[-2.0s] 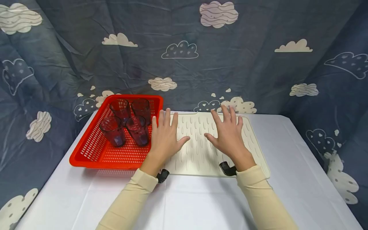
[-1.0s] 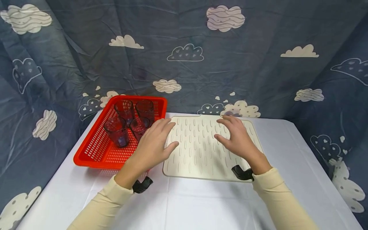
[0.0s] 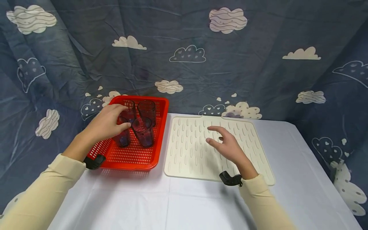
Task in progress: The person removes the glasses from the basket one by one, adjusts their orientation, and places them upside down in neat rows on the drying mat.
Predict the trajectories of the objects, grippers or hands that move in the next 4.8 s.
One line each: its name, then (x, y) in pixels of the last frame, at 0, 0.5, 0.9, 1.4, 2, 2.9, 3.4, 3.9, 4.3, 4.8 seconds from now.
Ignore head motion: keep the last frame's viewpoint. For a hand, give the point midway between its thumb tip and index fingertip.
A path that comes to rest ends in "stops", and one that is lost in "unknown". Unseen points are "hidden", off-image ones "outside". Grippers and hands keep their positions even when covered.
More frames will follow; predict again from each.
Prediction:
smoky blue drinking glass: (121, 134) (121, 134) (121, 134) (121, 133) (122, 133) (115, 114) (116, 100) (131, 93) (148, 95) (166, 102)
left hand: (135, 117) (127, 119) (128, 122) (130, 125) (128, 128) (121, 107) (121, 91) (134, 85) (148, 89) (162, 99)
right hand: (212, 133) (209, 132) (211, 134) (215, 135) (220, 137) (223, 134) (225, 135) (231, 136) stops

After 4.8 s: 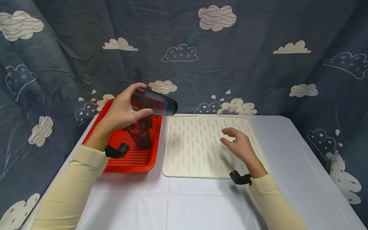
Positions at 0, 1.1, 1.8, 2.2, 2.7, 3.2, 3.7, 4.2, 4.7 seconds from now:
smoky blue drinking glass: (155, 103) (191, 121) (198, 124) (203, 129) (204, 130) (207, 130) (211, 129) (226, 119) (235, 115)
left hand: (155, 99) (187, 116) (194, 119) (200, 124) (198, 125) (200, 125) (202, 124) (191, 128) (190, 130)
right hand: (227, 134) (222, 130) (226, 124) (220, 125) (217, 128) (220, 129) (225, 127) (238, 116) (245, 110)

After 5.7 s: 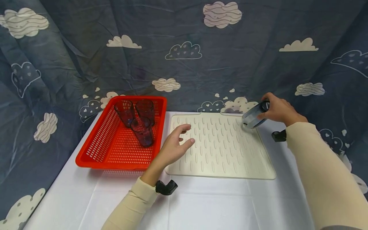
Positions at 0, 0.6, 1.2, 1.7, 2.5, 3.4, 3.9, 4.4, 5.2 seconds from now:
smoky blue drinking glass: (255, 116) (258, 117) (248, 117) stops
left hand: (197, 132) (199, 134) (204, 137) (205, 138) (206, 139) (201, 139) (181, 128) (165, 122) (149, 119)
right hand: (264, 109) (264, 109) (253, 109) (251, 108) (254, 107) (266, 128) (261, 139) (249, 137) (234, 135)

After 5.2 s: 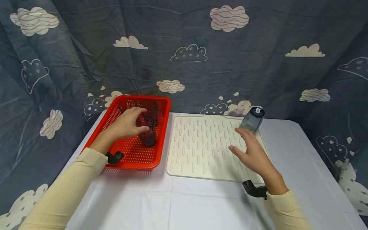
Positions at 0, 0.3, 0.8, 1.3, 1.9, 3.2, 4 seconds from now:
smoky blue drinking glass: (147, 132) (147, 132) (147, 132) (147, 132) (147, 132) (140, 114) (162, 122)
left hand: (153, 120) (154, 121) (156, 123) (156, 125) (155, 125) (144, 109) (158, 117)
right hand: (238, 138) (234, 139) (232, 140) (230, 141) (236, 139) (236, 140) (233, 141)

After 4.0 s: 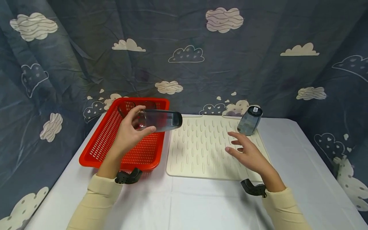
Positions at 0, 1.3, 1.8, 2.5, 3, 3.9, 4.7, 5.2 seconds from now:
smoky blue drinking glass: (159, 120) (195, 140) (204, 142) (208, 141) (206, 140) (224, 123) (230, 115) (230, 114)
left hand: (156, 117) (190, 136) (197, 136) (200, 136) (199, 135) (197, 138) (196, 140) (197, 142)
right hand: (231, 140) (225, 138) (228, 139) (223, 140) (222, 138) (237, 118) (237, 109) (235, 107)

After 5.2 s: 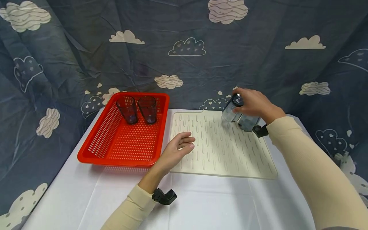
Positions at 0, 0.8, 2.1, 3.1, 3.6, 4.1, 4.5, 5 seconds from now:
smoky blue drinking glass: (232, 111) (230, 112) (222, 117) stops
left hand: (198, 139) (200, 139) (203, 142) (204, 145) (205, 145) (204, 144) (195, 139) (182, 133)
right hand: (237, 103) (235, 105) (225, 109) (223, 108) (224, 108) (222, 108) (227, 105) (228, 113)

